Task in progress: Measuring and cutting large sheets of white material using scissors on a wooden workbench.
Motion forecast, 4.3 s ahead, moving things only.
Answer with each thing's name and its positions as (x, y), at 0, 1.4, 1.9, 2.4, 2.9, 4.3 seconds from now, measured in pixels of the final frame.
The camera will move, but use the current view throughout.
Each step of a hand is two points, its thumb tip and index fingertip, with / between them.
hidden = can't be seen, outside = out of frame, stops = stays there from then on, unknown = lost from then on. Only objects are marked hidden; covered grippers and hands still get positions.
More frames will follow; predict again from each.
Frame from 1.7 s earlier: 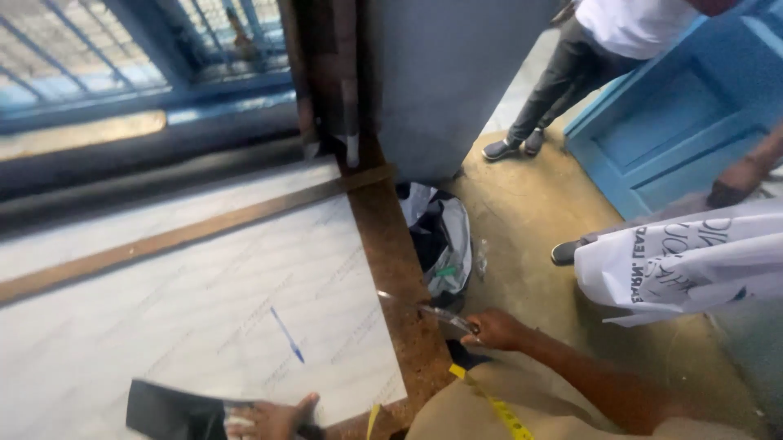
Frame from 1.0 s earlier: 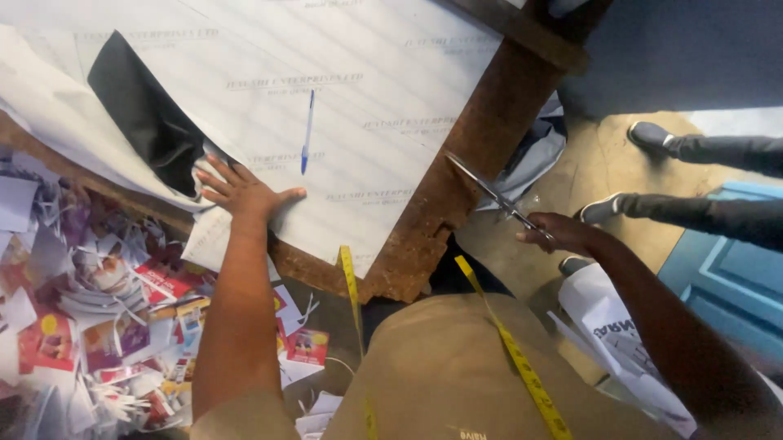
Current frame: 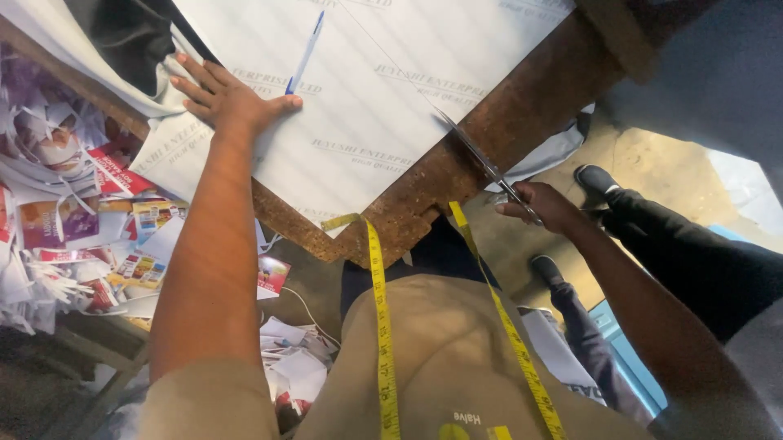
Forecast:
large metal scissors: (489, 169) (473, 155) (469, 151) (454, 136) (441, 122) (401, 86)
right hand: (496, 208)/(509, 212) (479, 193)/(492, 197) (480, 194)/(492, 200) (468, 181)/(473, 182) (448, 165)/(465, 168) (404, 130)/(422, 128)

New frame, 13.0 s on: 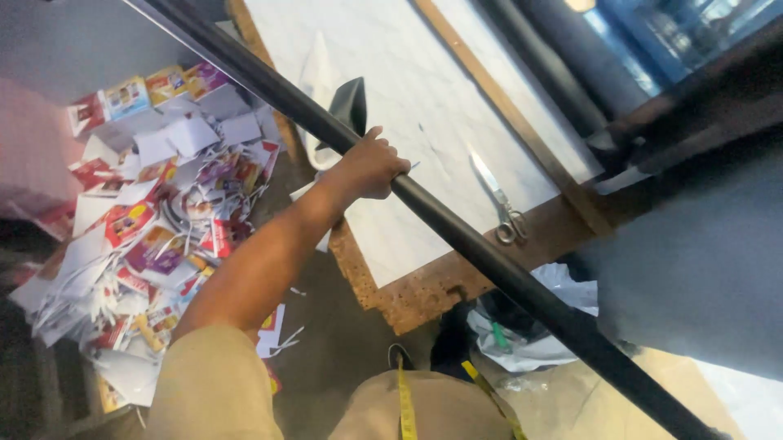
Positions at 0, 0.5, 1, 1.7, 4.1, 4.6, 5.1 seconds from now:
long black roll of material: (422, 205) (540, 162) (595, 137) (667, 176) (711, 264) stops
left hand: (383, 182)/(403, 174) (485, 114)/(500, 110) (551, 80)/(562, 78) (475, 145)/(480, 136) unknown

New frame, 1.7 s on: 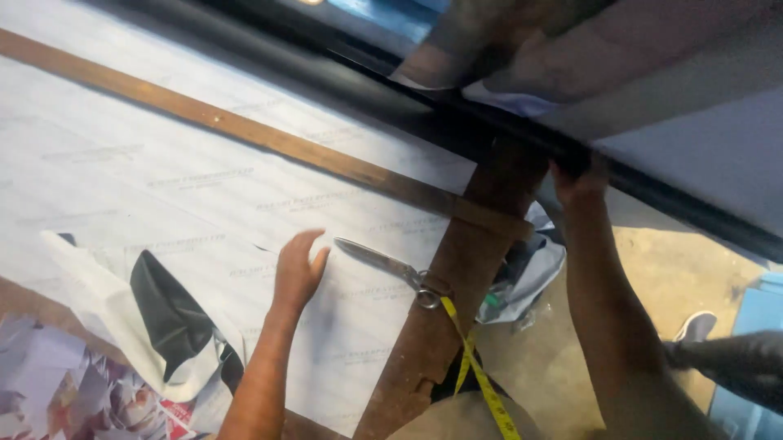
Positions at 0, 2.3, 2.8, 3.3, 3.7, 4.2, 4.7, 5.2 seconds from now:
large metal scissors: (401, 271) (401, 271) (401, 271) (401, 271) (401, 271) (401, 271) (405, 261) (413, 253)
long black roll of material: (538, 141) (633, 223) (633, 223) (633, 223) (633, 223) (633, 223) (633, 223) hidden
right hand: (538, 150)/(576, 128) outside outside outside outside (474, 430)/(484, 410) (435, 303)/(434, 280) (438, 294)/(443, 281)

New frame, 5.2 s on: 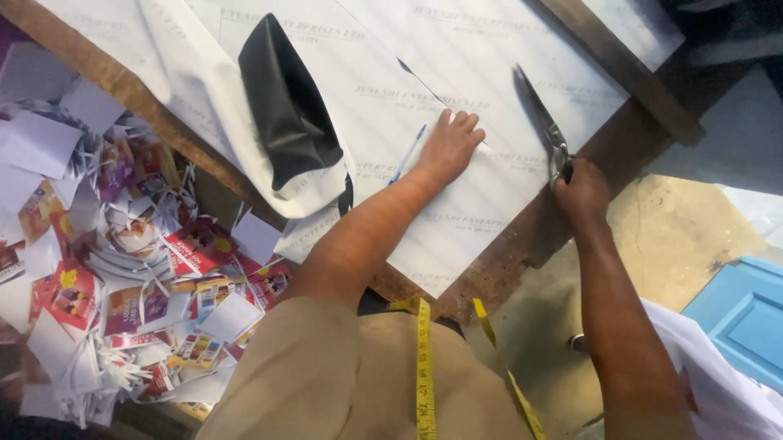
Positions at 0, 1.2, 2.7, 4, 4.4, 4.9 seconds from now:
large metal scissors: (548, 131) (441, 93) (406, 66) (368, 27) (347, 5) outside
left hand: (472, 140)/(475, 140) (400, 105)/(365, 76) (402, 111)/(363, 80) stops
right hand: (559, 181)/(567, 170) (450, 134)/(468, 136) (420, 112)/(440, 114) (380, 71)/(402, 75) (358, 46)/(381, 50) (340, 28)/(362, 32)

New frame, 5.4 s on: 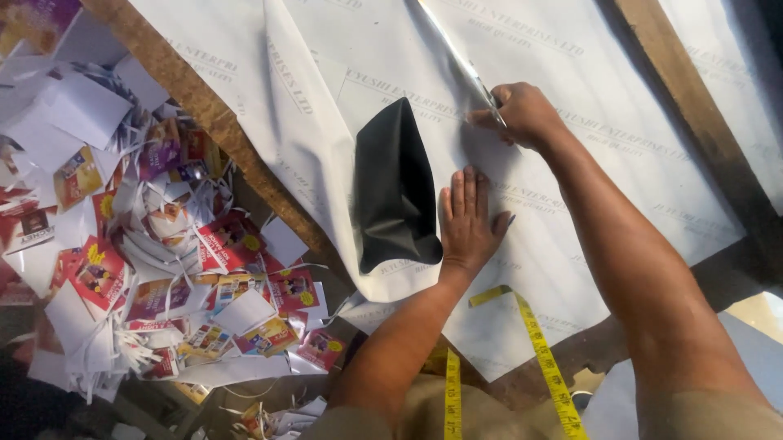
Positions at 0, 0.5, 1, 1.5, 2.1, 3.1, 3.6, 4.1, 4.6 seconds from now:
large metal scissors: (470, 76) (464, 64) (464, 74) (466, 74) (450, 59) (426, 33) outside outside outside
left hand: (509, 212)/(483, 176) (525, 251)/(519, 219) (359, 102)/(318, 57) (333, 7)/outside outside outside outside outside outside
right hand: (471, 123)/(490, 125) (466, 121)/(484, 125) (464, 124)/(485, 130) (472, 123)/(484, 131) (448, 103)/(471, 111) (435, 80)/(455, 87) (406, 38)/(431, 48) (382, 1)/(411, 12) outside

